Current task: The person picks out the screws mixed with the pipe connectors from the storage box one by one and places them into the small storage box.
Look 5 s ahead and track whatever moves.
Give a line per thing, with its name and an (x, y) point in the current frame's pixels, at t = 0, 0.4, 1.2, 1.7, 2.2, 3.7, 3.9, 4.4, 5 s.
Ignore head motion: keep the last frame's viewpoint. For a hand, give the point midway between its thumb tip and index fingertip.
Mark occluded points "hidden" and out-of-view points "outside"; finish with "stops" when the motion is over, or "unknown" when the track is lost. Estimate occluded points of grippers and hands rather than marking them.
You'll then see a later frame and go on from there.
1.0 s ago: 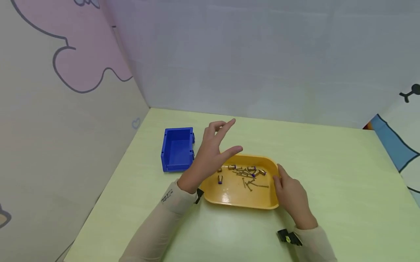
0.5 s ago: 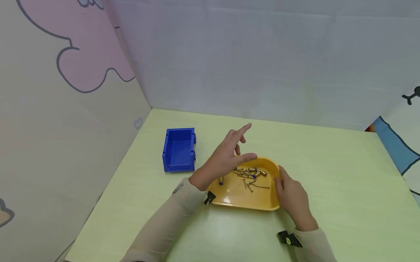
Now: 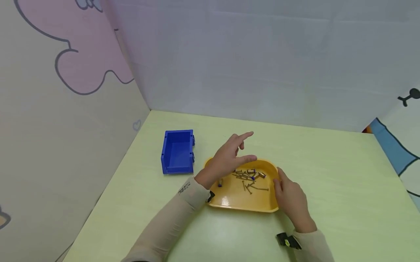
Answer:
thin metal screw: hidden hidden hidden hidden hidden (243, 157) (235, 150) (212, 142) (189, 137)
left hand: (256, 145) (256, 169) (243, 181) (241, 181) (239, 173) (242, 159) (234, 153) (211, 144) (186, 140)

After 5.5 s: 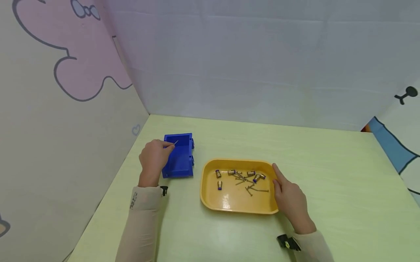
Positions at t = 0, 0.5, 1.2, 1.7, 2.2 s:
left hand: (173, 146) (172, 149) (174, 149) (184, 146) (208, 145)

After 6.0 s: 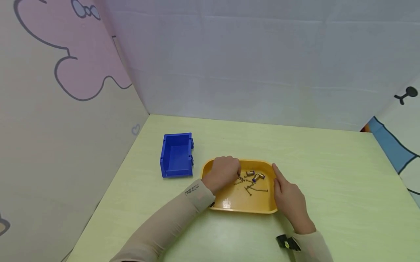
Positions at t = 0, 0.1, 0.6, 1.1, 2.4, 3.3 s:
thin metal screw: hidden hidden hidden hidden (237, 157) (201, 142)
left hand: (233, 174) (233, 173) (234, 174) (236, 174) (238, 160) (201, 142)

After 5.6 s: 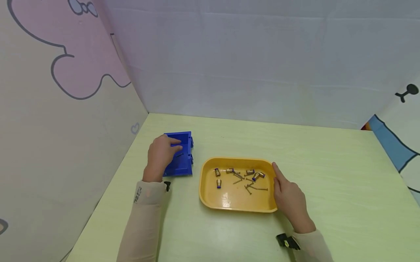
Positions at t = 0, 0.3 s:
left hand: (180, 145) (191, 140)

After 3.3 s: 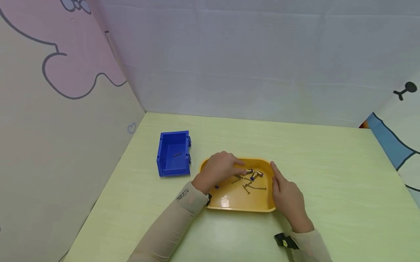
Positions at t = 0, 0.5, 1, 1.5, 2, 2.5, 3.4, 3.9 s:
thin metal screw: hidden hidden hidden hidden hidden hidden (230, 150) (206, 143)
left hand: (245, 171) (234, 180) (234, 178) (230, 171) (231, 170) (237, 171) (231, 152) (207, 145)

